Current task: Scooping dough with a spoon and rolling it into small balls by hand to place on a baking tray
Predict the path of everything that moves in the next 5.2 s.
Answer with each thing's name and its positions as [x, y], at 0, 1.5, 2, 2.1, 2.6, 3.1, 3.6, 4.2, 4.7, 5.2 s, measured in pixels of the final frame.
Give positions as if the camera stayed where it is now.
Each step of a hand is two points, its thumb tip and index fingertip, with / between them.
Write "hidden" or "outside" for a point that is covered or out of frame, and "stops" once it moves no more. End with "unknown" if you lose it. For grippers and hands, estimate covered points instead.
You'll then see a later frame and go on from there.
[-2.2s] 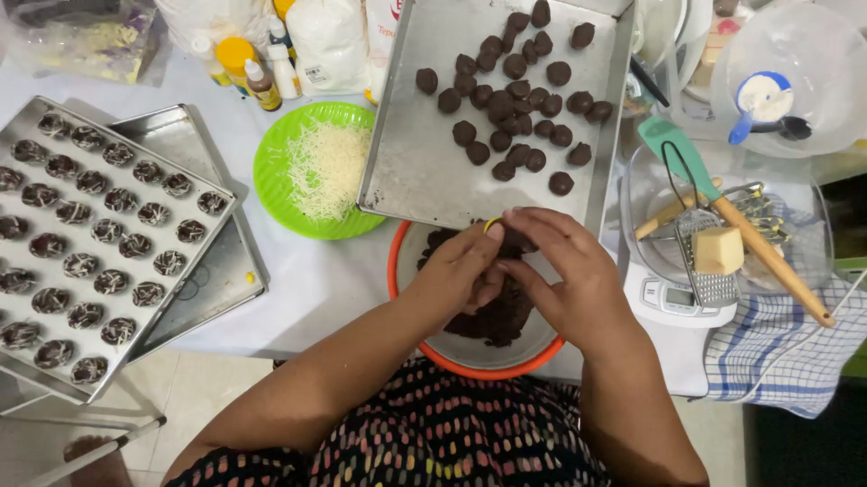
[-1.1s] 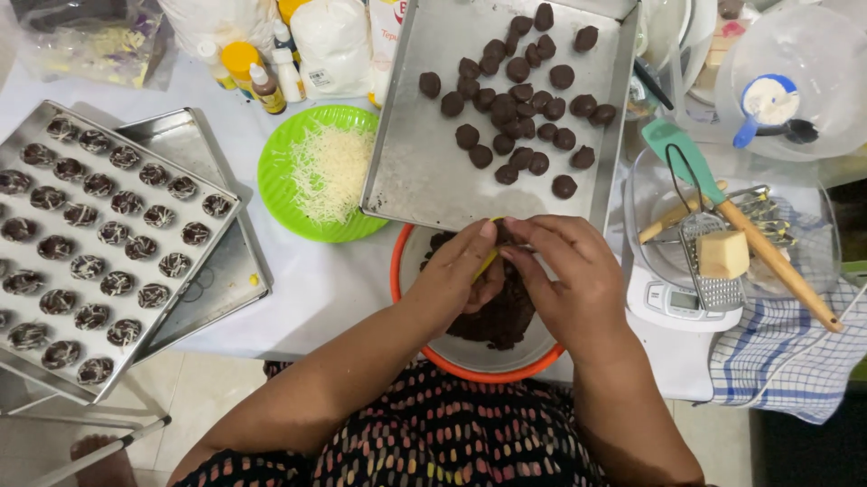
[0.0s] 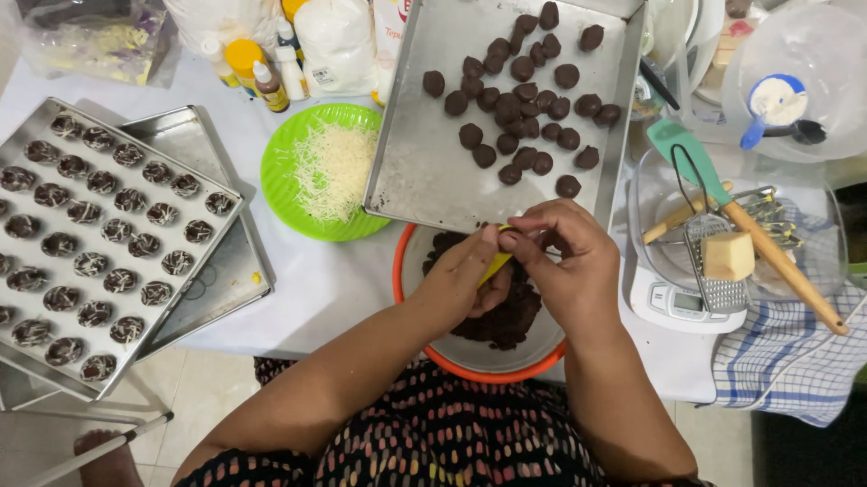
yellow measuring spoon: [496, 260] [493, 254] [491, 262] [496, 259] [500, 262] [483, 234] [474, 229] [474, 227] [460, 220] [460, 220]
chocolate dough ball: [509, 238] [506, 236] [503, 240] [514, 244] [512, 237] [555, 244] [546, 247] [585, 135] [583, 85] [583, 85]
left hand: [492, 228]/[524, 259] [478, 218]/[530, 249] [482, 226]/[520, 268] [497, 224]/[524, 272] [493, 228]/[528, 252] [468, 212]/[511, 225] [459, 209]/[501, 216] [460, 209]/[500, 217] [442, 203]/[487, 209] [442, 202]/[487, 210]
right hand: [501, 233]/[514, 222] [553, 204]/[525, 197] [503, 245]/[500, 220] [495, 261]/[504, 211] [516, 229]/[507, 213] [541, 262]/[552, 215] [533, 267]/[525, 234] [620, 151]/[623, 104] [480, 320]/[476, 277] [472, 297]/[478, 302]

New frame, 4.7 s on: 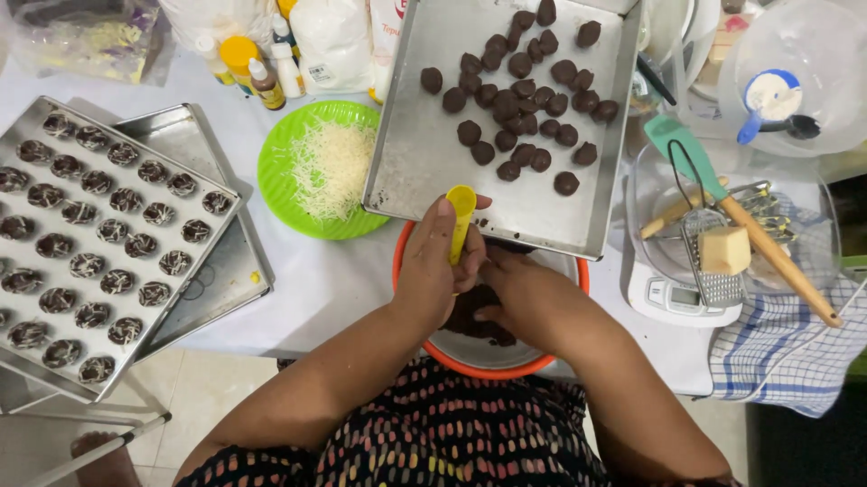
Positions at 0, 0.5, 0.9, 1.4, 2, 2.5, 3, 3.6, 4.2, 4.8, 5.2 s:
yellow measuring spoon: [461, 216] [460, 217] [459, 215] [494, 232] [497, 216] [500, 225] [492, 246] [503, 238] [487, 240] [494, 249] [496, 248]
chocolate dough ball: hidden hidden hidden [541, 254] [513, 233] [512, 232] [503, 229] [512, 231] [496, 221] [507, 232] [507, 231]
left hand: [442, 199]/[487, 205] [442, 199]/[487, 206] [440, 197]/[485, 204] [484, 214]/[519, 226] [492, 226]/[519, 230] [501, 234]/[528, 239] [477, 213]/[530, 239] [494, 229]/[526, 245] [476, 209]/[520, 222] [489, 223]/[520, 260] [493, 222]/[526, 237]
right hand: [481, 316]/[476, 273] [472, 294]/[478, 298] [483, 300]/[491, 311] [535, 302]/[547, 233] [517, 260]/[536, 230] [511, 239]/[512, 224] [535, 249]/[542, 232] [511, 231]/[517, 238] [536, 254]/[534, 247] [513, 221]/[507, 210] [523, 211]/[509, 213]

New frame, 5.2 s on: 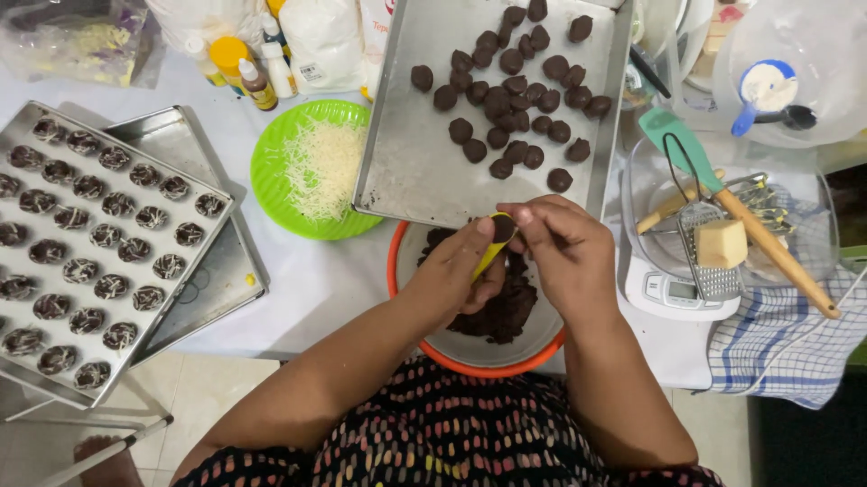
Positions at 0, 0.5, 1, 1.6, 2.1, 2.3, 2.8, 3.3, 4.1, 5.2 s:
yellow measuring spoon: [492, 246] [489, 258] [497, 237] [472, 220] [445, 211] [445, 211] [422, 208] [423, 208] [461, 216] [480, 217]
chocolate dough ball: [503, 229] [508, 237] [516, 215] [586, 89] stops
left hand: [488, 220]/[522, 234] [487, 228]/[513, 268] [490, 221]/[517, 221] [458, 204]/[497, 215] [428, 198]/[472, 198] [429, 197]/[473, 198] [400, 199]/[448, 193] [400, 199]/[448, 192] [445, 201]/[486, 207] [468, 204]/[505, 213]
right hand: [518, 209]/[505, 210] [497, 245]/[494, 215] [513, 215]/[518, 194] [622, 159]/[633, 115] [452, 313]/[448, 292] [470, 309]/[468, 297] [485, 306]/[473, 304] [476, 219]/[470, 212] [486, 319]/[474, 288] [516, 293]/[531, 237]

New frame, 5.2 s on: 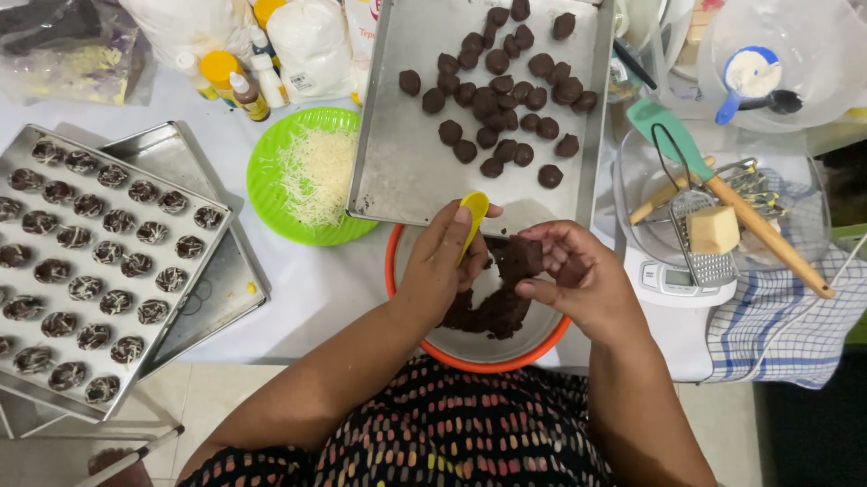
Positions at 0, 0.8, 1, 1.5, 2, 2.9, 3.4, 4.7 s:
yellow measuring spoon: [473, 218] [483, 223] [490, 237] [486, 219] [484, 249] [480, 241] [482, 239] [475, 245]
chocolate dough ball: [522, 257] [526, 248] [519, 234] [500, 226] [502, 228] [491, 220] stops
left hand: [460, 206]/[497, 212] [474, 214]/[508, 218] [479, 219]/[520, 222] [487, 221]/[520, 235] [481, 218]/[522, 230] [471, 211]/[507, 214] [470, 211]/[508, 211] [455, 205]/[510, 225]
right hand: [512, 291]/[524, 235] [533, 261]/[526, 229] [522, 247]/[519, 210] [515, 234]/[519, 216] [506, 239]/[514, 213] [521, 245]/[513, 202] [512, 251]/[503, 209] [484, 276]/[475, 232]

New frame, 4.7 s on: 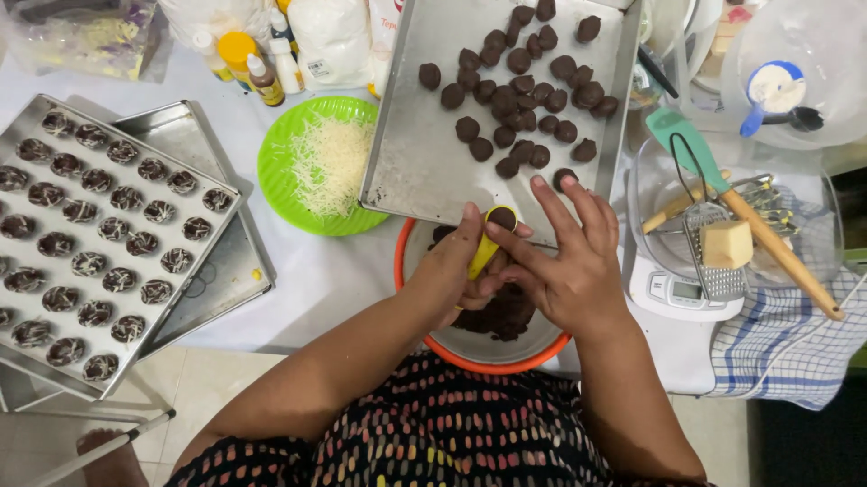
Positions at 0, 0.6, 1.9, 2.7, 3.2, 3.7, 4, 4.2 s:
yellow measuring spoon: [488, 243] [495, 247] [488, 230] [462, 216] [494, 225] [503, 224] [505, 223] [489, 243]
chocolate dough ball: [501, 219] [509, 229] [654, 28] [544, 17] stops
chocolate dough ball: hidden hidden hidden hidden [547, 238] [521, 234] [517, 232] [504, 224]
left hand: [471, 202]/[524, 226] [481, 206]/[528, 247] [474, 207]/[520, 228] [443, 195]/[493, 207] [478, 209]/[516, 225] [503, 227]/[528, 241] [504, 228]/[530, 243] [485, 215]/[519, 217]
right hand: [496, 275]/[489, 231] [509, 255]/[523, 203] [663, 159]/[691, 118] [500, 291]/[496, 295] [537, 273]/[549, 209] [515, 242]/[521, 221] [530, 238]/[539, 222] [555, 254]/[552, 241]

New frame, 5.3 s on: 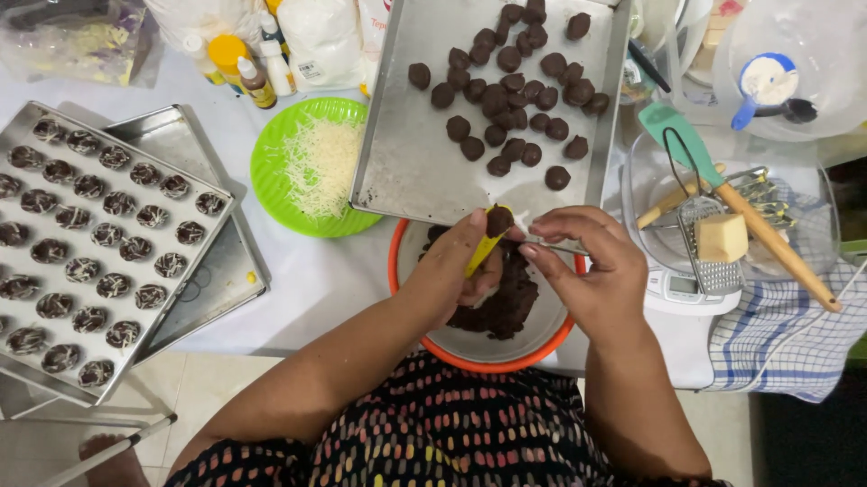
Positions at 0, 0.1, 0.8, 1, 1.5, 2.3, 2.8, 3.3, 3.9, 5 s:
yellow measuring spoon: [486, 242] [490, 248] [487, 243] [486, 258] [490, 243] [488, 243] [500, 251] [498, 254] [495, 263] [481, 230]
chocolate dough ball: [499, 222] [506, 226] [498, 224] [503, 231] [501, 224] [501, 221] [513, 235] [510, 236] [512, 248] hidden
left hand: [482, 204]/[519, 255] [494, 217]/[520, 244] [474, 210]/[517, 251] [486, 219]/[520, 251] [483, 214]/[521, 236] [484, 213]/[519, 239] [496, 231]/[528, 252] [489, 224]/[531, 253] [490, 231]/[515, 279] [469, 207]/[504, 230]
right hand: [519, 249]/[534, 229] [508, 242]/[522, 222] [526, 248]/[535, 232] [501, 237]/[505, 212] [550, 227]/[534, 230] [542, 243]/[534, 237] [509, 237]/[520, 219] [521, 215]/[519, 210] [508, 250]/[505, 228] [597, 184]/[617, 146]

